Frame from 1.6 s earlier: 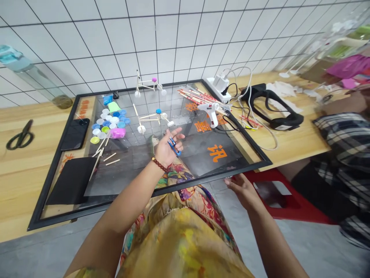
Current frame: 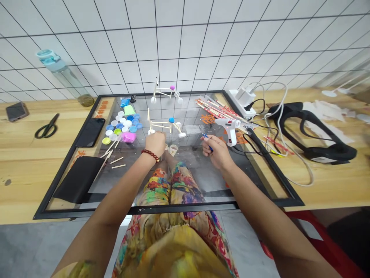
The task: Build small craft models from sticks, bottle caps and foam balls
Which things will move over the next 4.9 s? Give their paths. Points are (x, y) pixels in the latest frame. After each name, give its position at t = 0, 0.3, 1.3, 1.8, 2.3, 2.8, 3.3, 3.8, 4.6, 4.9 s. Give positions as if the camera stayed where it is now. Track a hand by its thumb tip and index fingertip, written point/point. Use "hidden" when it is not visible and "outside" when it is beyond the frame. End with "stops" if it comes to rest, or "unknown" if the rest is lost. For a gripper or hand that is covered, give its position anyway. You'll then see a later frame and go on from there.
blue thread snips: (207, 140) (205, 139) (203, 138) (203, 138) (199, 143) stops
stick bicycle model with blue seat: (164, 126) (166, 124) (167, 121) (167, 121) (167, 121) (167, 121) (167, 121) (166, 121) (166, 104) (168, 103)
left hand: (162, 139)/(163, 139) (165, 136)/(169, 133) (153, 137)/(156, 139) (177, 155)/(181, 158) (109, 277)/(105, 277) (149, 239)/(148, 238) unknown
right hand: (202, 137)/(203, 140) (201, 138)/(202, 140) (199, 140)/(201, 142) (199, 139)/(200, 142) (194, 147)/(196, 146) stops

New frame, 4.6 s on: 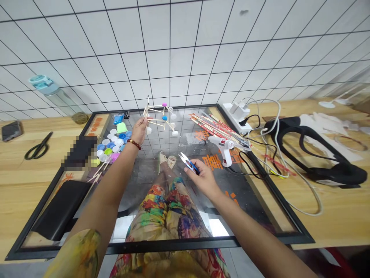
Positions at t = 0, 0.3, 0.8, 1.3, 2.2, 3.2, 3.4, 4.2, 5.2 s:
blue thread snips: (189, 163) (189, 164) (189, 167) (189, 167) (185, 174) hidden hidden hidden (180, 171)
bag of pink clay: (114, 157) (114, 157) (114, 157) (119, 159) (141, 163) (158, 187) (157, 189) (154, 190) (159, 199)
left hand: (149, 118)/(151, 120) (149, 121)/(148, 117) (96, 170)/(95, 173) (117, 165)/(113, 166) (139, 165)/(142, 156) (161, 180)/(160, 178) (160, 180)/(160, 179) (157, 179)/(154, 179) (163, 188)/(163, 191)
right hand: (184, 169)/(186, 169) (185, 169)/(186, 169) (184, 172)/(186, 170) (184, 172)/(186, 170) (182, 176)/(181, 171) (166, 179)/(167, 176) (162, 182)/(163, 182) (162, 183)/(167, 185) (164, 187)/(167, 191)

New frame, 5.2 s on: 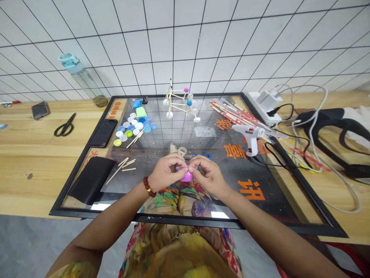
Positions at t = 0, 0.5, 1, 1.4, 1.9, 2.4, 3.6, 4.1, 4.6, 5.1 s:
left hand: (187, 169)/(186, 171) (188, 166)/(186, 168) (187, 167)/(185, 169) (190, 169)/(186, 172) (188, 167)/(184, 172) (190, 167)/(184, 169) (163, 97)/(165, 96) (163, 97)/(166, 98) (165, 98)/(166, 99) (163, 99)/(163, 98)

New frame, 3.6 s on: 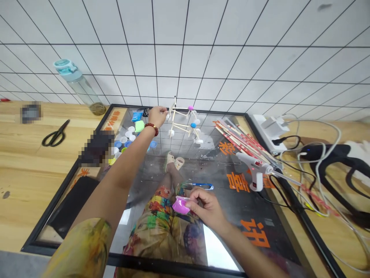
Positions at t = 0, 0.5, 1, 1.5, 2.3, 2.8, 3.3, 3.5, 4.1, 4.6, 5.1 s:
left hand: (166, 113)/(167, 111) (166, 112)/(168, 113) (167, 113)/(169, 114) (166, 113)/(165, 113) (162, 138)/(160, 151) outside/(119, 270) (165, 125)/(160, 113) (168, 126)/(165, 113) (161, 122)/(161, 113) (188, 196)/(185, 194) (187, 194)/(183, 194)
right hand: (184, 202)/(191, 206) (185, 202)/(191, 207) (184, 203)/(191, 207) (185, 202)/(191, 207) (186, 199)/(191, 206) (184, 201)/(189, 204) (186, 201)/(190, 206) (185, 202)/(189, 207) (187, 198)/(190, 204) (188, 196)/(189, 195) (185, 199)/(187, 200)

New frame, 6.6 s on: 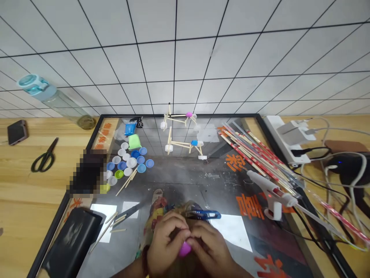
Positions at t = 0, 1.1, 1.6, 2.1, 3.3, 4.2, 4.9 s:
bag of pink clay: (184, 248) (175, 251) (178, 263) (180, 259) (183, 258) (186, 271) (185, 277)
left hand: (188, 229)/(189, 235) (181, 219)/(181, 216) (184, 236)/(182, 237) (187, 239)/(182, 238) (181, 237)/(184, 230) (192, 257)/(186, 246) (190, 250)/(185, 245)
right hand: (188, 239)/(187, 243) (182, 248)/(184, 231) (182, 247)/(186, 239) (185, 245)/(188, 239) (187, 252)/(193, 242) (189, 258)/(194, 247) (189, 260)/(194, 246)

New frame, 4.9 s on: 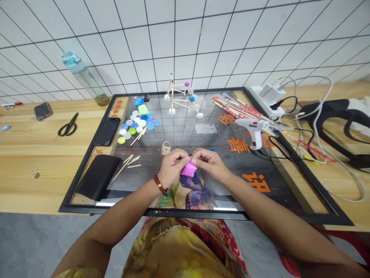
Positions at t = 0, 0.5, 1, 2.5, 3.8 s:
bag of pink clay: (188, 169) (187, 168) (113, 147) (116, 146) (116, 146)
short wooden stick: (134, 166) (134, 166) (134, 166) (134, 166) (175, 140)
left hand: (192, 156)/(188, 162) (188, 154)/(186, 159) (124, 138)/(123, 140) (140, 137)/(139, 138) (172, 148)/(175, 145)
right hand: (191, 161)/(195, 163) (192, 158)/(194, 160) (192, 157)/(190, 158) stops

